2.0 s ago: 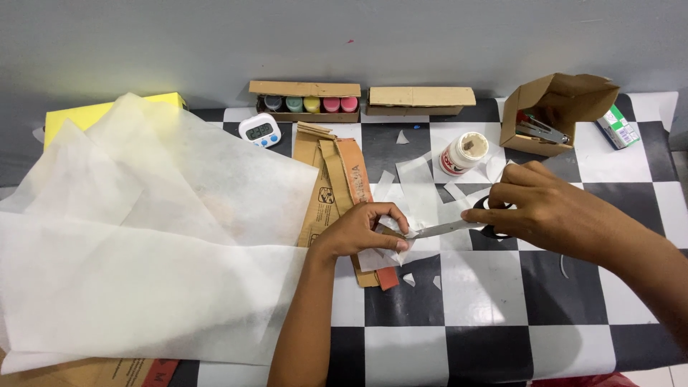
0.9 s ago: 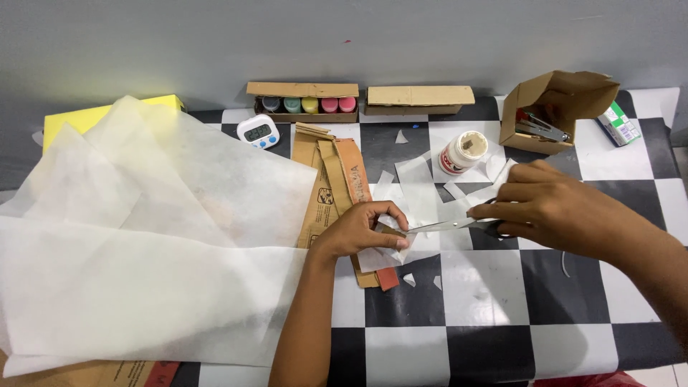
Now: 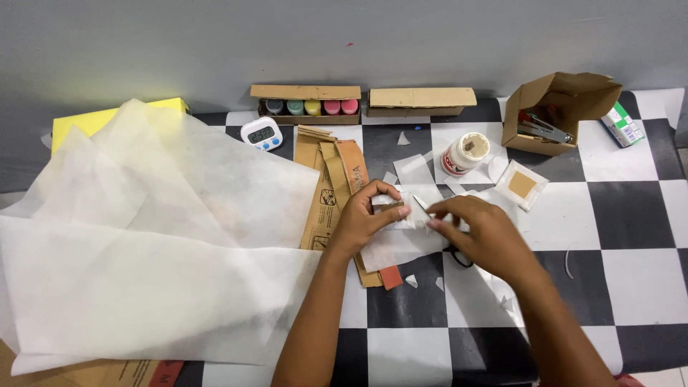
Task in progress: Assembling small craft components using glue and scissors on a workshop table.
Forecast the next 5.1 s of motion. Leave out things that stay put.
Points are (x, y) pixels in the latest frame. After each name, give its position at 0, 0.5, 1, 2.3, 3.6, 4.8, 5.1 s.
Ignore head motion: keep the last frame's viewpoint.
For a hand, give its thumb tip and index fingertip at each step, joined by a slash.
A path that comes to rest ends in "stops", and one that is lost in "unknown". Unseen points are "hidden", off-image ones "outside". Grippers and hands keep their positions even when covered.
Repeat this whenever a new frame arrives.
cardboard square partly wrapped in white fabric: (391, 213) (392, 194) (394, 198) (393, 196) (385, 182) (390, 185) (391, 186)
wooden glue spreader stick: (470, 145) (470, 145) (470, 145) (470, 145) (468, 146) (525, 125) (450, 147)
left hand: (408, 212)/(399, 198) (383, 183)/(379, 174) (391, 187)/(384, 177) (382, 186)/(375, 180) (377, 186)/(371, 180) (380, 189)/(375, 179) (381, 187)/(376, 177)
right hand: (430, 228)/(428, 214) (407, 188)/(406, 184) (401, 188)/(402, 188) (406, 196)/(405, 191) (462, 156)/(469, 141) (567, 107)/(565, 109) (488, 130)/(486, 128)

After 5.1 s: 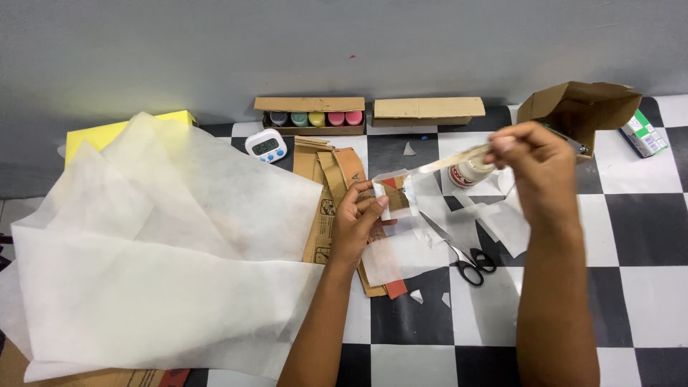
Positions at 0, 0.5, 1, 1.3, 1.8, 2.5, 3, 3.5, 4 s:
wooden glue spreader stick: (457, 158) (414, 168) (416, 169) (414, 169) (410, 170) (416, 167) (430, 162) (430, 163) (412, 173)
right hand: (495, 142)/(494, 139) (435, 156)/(435, 150) (436, 156)/(437, 152) (437, 160)/(435, 154) (432, 159)/(431, 153) (440, 154)/(440, 151) (454, 149)/(453, 146) (457, 150)/(455, 146) (436, 173)/(434, 162)

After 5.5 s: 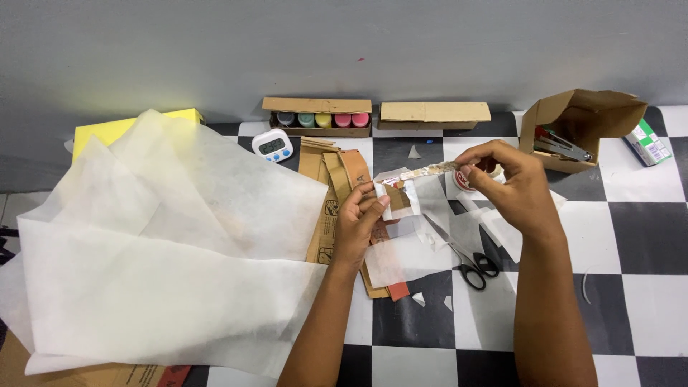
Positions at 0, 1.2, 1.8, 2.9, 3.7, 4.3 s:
wooden glue spreader stick: (432, 170) (428, 169) (413, 175) (414, 175) (424, 172) (425, 174)
right hand: (464, 171)/(458, 158) (463, 170)/(457, 158) (439, 175)/(433, 166) (439, 176)/(435, 166) (449, 170)/(446, 161) (459, 175)/(451, 165)

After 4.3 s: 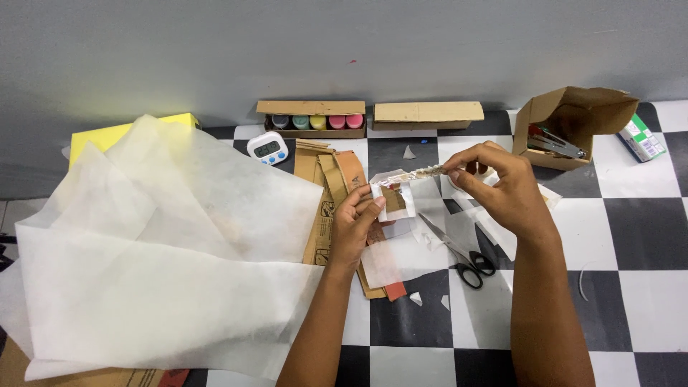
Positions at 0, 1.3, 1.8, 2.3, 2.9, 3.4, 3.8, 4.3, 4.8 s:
wooden glue spreader stick: (418, 174) (414, 177) (414, 174) (415, 173) (421, 172) (426, 171) (496, 152) (487, 160) (489, 158)
left hand: (378, 200)/(377, 185) (378, 200)/(375, 183) (379, 199)/(377, 182) (377, 200)/(376, 183) (380, 200)/(378, 183) (382, 201)/(380, 184) (383, 201)/(380, 188) (385, 205)/(384, 202) (392, 208)/(393, 198)
right hand: (452, 175)/(444, 165) (449, 176)/(438, 171) (447, 175)/(438, 171) (451, 173)/(442, 167) (452, 173)/(446, 164) (457, 171)/(451, 161) (509, 153)/(507, 145) (493, 160)/(491, 156) (429, 175)/(425, 169)

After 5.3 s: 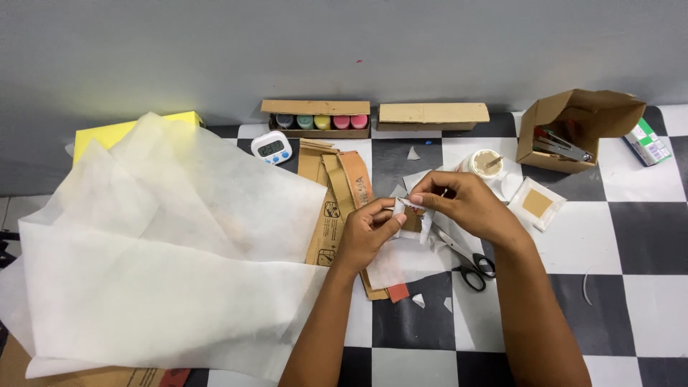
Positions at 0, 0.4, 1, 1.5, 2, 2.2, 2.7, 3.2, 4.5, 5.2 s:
cardboard square partly wrapped in white fabric: (411, 218) (409, 219) (407, 217) (404, 218) (401, 217) (400, 217) (402, 218) (405, 218) (400, 206) (398, 203)
left hand: (402, 218)/(406, 204) (397, 217)/(399, 203) (398, 214)/(399, 199) (392, 208)/(396, 204) (391, 207)/(393, 205) (390, 206)/(392, 204) (388, 206)/(393, 204) (388, 202)/(400, 205) (387, 200)/(383, 194) (387, 204)/(382, 202)
right hand: (411, 198)/(408, 196) (410, 203)/(408, 197) (409, 204)/(407, 197) (402, 203)/(402, 201) (408, 198)/(405, 195) (410, 207)/(406, 200) (412, 208)/(409, 200) (413, 207)/(411, 199) (409, 195)/(405, 183) (408, 192)/(402, 180)

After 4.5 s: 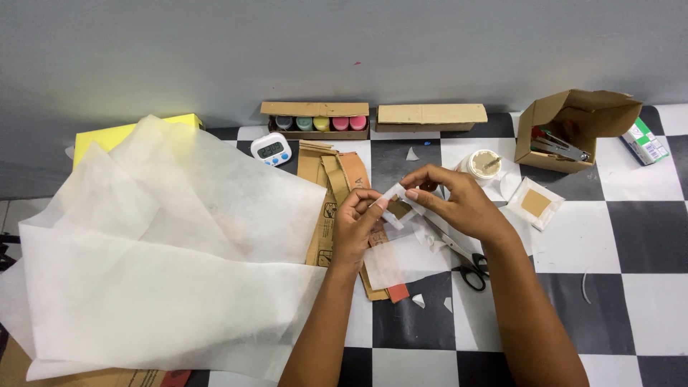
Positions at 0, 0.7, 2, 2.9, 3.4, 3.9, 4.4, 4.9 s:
cardboard square partly wrapped in white fabric: (399, 206) (397, 203) (391, 201) (387, 209) (392, 214) (391, 217) (393, 219) (389, 222)
left hand: (385, 200)/(382, 195) (386, 204)/(381, 202) (379, 198)/(376, 196) (385, 202)/(382, 198) (406, 226)/(393, 206) (402, 222)/(391, 205) (404, 226)/(398, 207) (399, 226)/(392, 212)
right hand: (408, 195)/(403, 184) (406, 192)/(401, 181) (394, 203)/(394, 185) (399, 208)/(398, 201) (406, 214)/(402, 201) (408, 218)/(401, 205) (416, 226)/(408, 210) (473, 271)/(476, 253)

